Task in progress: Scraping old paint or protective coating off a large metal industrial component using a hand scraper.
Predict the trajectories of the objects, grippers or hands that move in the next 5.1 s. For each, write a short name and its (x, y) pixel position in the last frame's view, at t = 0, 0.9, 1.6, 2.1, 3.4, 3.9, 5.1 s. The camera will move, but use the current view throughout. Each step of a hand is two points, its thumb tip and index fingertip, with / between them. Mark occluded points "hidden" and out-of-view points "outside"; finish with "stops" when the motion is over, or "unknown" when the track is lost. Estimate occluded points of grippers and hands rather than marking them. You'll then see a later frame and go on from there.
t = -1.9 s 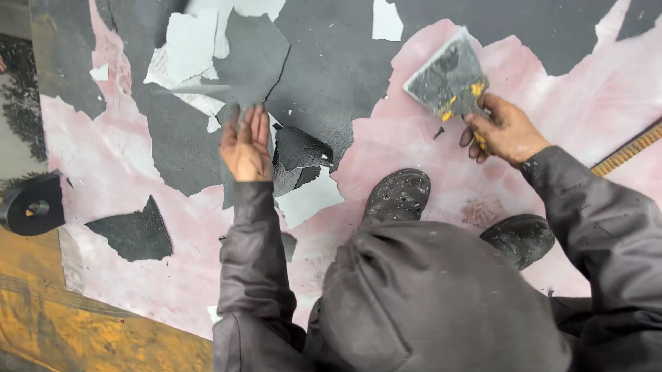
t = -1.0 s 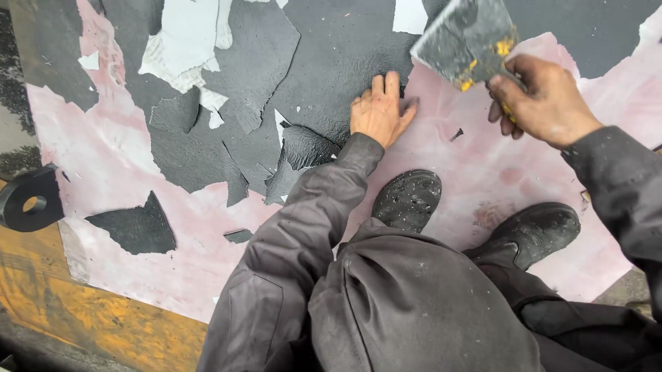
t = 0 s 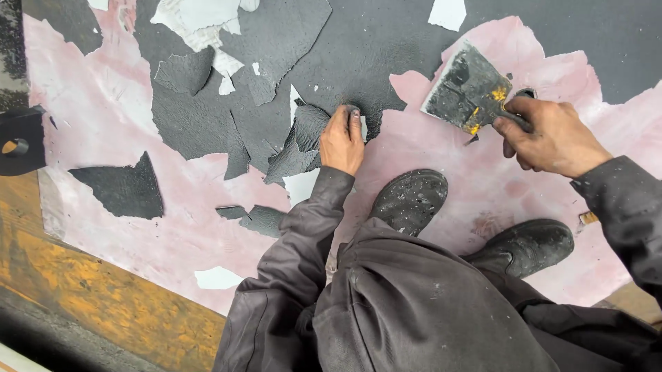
metal scraper with yellow-black handle: (474, 95) (409, 89) (377, 103) (424, 126) (432, 73) (431, 76) (520, 24)
elongated gray-and-white paint flake: (355, 118) (368, 115) (231, 96) (203, 68) stops
large gray paint flake with white underside: hidden hidden hidden hidden (415, 47) (416, 42) outside
left hand: (356, 116)/(351, 109) (389, 124)/(359, 107) (257, 128)/(252, 118) (394, 143)/(402, 141) (422, 80)/(425, 82) (419, 63)/(414, 82) (287, 37)/(295, 39)
right hand: (491, 117)/(493, 120) (425, 120)/(430, 120) (387, 132)/(390, 130) (420, 148)/(414, 153) (435, 92)/(431, 102) (430, 78)/(424, 87) (522, 68)/(510, 78)

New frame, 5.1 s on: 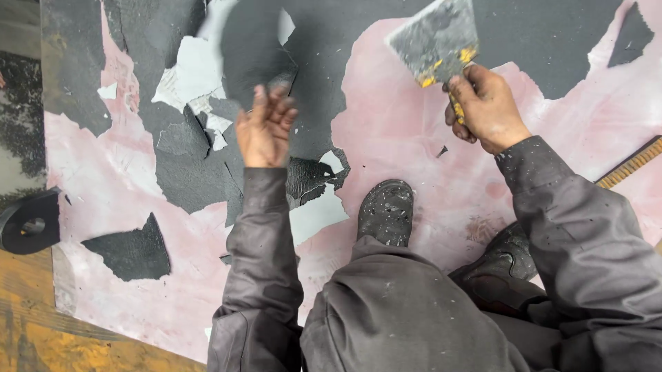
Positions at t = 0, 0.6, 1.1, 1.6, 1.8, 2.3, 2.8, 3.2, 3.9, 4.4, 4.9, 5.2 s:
metal scraper with yellow-black handle: (441, 50) (355, 104) (360, 109) (353, 51) (396, 82) (236, 75) (372, 61) (341, 61) (371, 156) (330, 150) (367, 142) (368, 135)
large gray paint flake with white underside: (248, 46) (192, 73) (192, 73) hidden hidden hidden hidden hidden hidden hidden hidden hidden
dark wrinkled paint flake: (307, 176) (307, 176) (307, 176) (307, 176) (307, 176) (307, 176) (307, 176) (307, 176) (307, 176) (290, 182) (276, 186) (276, 186)
left hand: (260, 91)/(269, 93) (316, 145)/(300, 131) (301, 130)/(291, 123) (301, 129)/(294, 127) (305, 130)/(297, 127) (302, 129)/(291, 123) (305, 131)/(299, 132) (290, 134)/(286, 134) (268, 183)/(259, 181) (329, 189)/(315, 186) (344, 171)/(347, 168) (359, 155)/(371, 151)
right hand: (453, 81)/(447, 91) (370, 114)/(369, 124) (372, 128)/(372, 136) (370, 75)/(372, 77) (399, 109)/(402, 113) (266, 92)/(273, 90) (383, 92)/(388, 93) (361, 81)/(365, 87) (385, 172)/(390, 173) (355, 160)/(366, 164) (380, 170)/(377, 163) (370, 164)/(366, 154)

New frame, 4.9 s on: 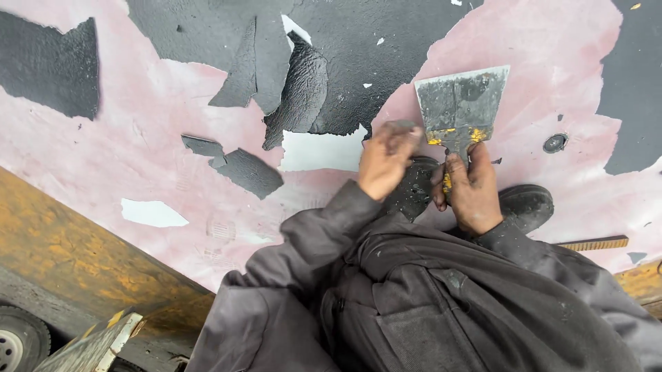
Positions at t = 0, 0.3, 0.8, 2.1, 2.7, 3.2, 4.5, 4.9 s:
metal scraper with yellow-black handle: (458, 116) (457, 104) (443, 80) (440, 120) (452, 106) (458, 22) (450, 94) (457, 98)
left hand: (409, 130)/(408, 124) (425, 116)/(435, 116) (401, 90)/(413, 91) (417, 89)/(425, 101) (425, 90)/(439, 93) (430, 20)/(430, 40) (420, 64)/(430, 74) (431, 68)/(436, 78)
right hand: (452, 156)/(450, 144) (449, 145)/(448, 129) (448, 121)/(441, 116) (450, 106)/(464, 97) (456, 96)/(465, 86) (476, 10)/(489, 4) (453, 77)/(469, 60) (463, 80)/(477, 68)

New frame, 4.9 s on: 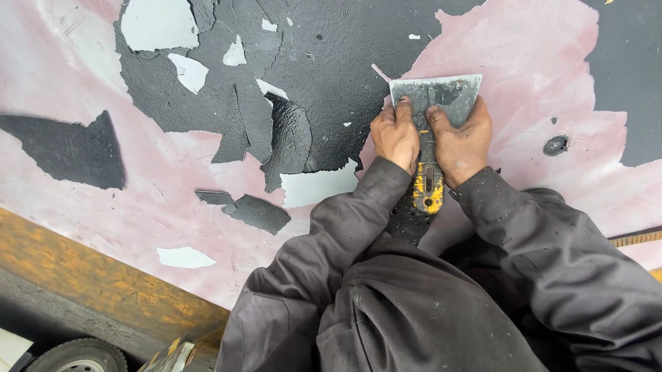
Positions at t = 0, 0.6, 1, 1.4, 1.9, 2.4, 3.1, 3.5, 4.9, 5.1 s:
metal scraper with yellow-black handle: (431, 124) (434, 125) (428, 112) (455, 42) (442, 75) (496, 91) (483, 54) (527, 64) (468, 56) (476, 59)
dark wrinkled paint flake: (290, 136) (290, 136) (290, 136) (290, 136) (283, 107) (277, 97) hidden hidden hidden hidden
left hand: (402, 98)/(411, 104) (404, 96)/(416, 105) (402, 81)/(402, 87) (410, 21)/(412, 37) (256, 88)/(259, 90) (266, 87)/(264, 83) (271, 81)/(267, 79) (275, 80)/(269, 82) (278, 79)/(273, 79) (280, 77)/(275, 77)
right hand: (431, 110)/(445, 96) (437, 107)/(450, 91) (434, 92)/(445, 83) (463, 26)/(475, 11) (446, 53)/(462, 41) (498, 80)/(512, 62) (498, 33)/(516, 14) (519, 48)/(536, 26) (472, 48)/(490, 28) (476, 49)/(487, 35)

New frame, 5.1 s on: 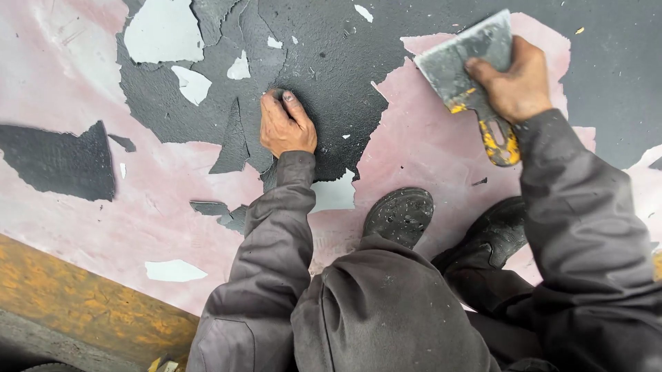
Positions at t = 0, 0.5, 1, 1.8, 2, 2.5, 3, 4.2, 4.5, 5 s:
metal scraper with yellow-black handle: (471, 76) (445, 51) (435, 48) (484, 69) (449, 73) (498, 65) (359, 58) (381, 79) (392, 72) (441, 58)
right hand: (471, 67)/(479, 55) (453, 38)/(466, 23) (437, 32)/(454, 10) (464, 67)/(479, 56) (462, 63)/(476, 47) (491, 51)/(500, 31) (364, 49)/(387, 27) (382, 83)/(400, 62) (396, 66)/(411, 51) (423, 55)/(433, 42)

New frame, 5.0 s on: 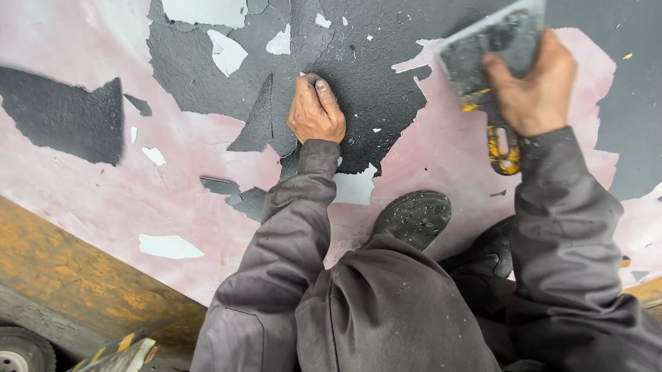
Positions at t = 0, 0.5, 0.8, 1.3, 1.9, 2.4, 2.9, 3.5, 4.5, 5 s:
metal scraper with yellow-black handle: (490, 64) (433, 74) (468, 58) (422, 58) (416, 59) (442, 51) (439, 40) (406, 82) (388, 119) (512, 48)
right hand: (472, 58)/(485, 46) (433, 77)/(451, 58) (470, 47)/(476, 19) (425, 56)/(459, 36) (419, 59)/(442, 31) (431, 67)/(452, 42) (444, 50)/(474, 18) (413, 91)/(442, 67) (404, 117)/(417, 86) (510, 46)/(526, 31)

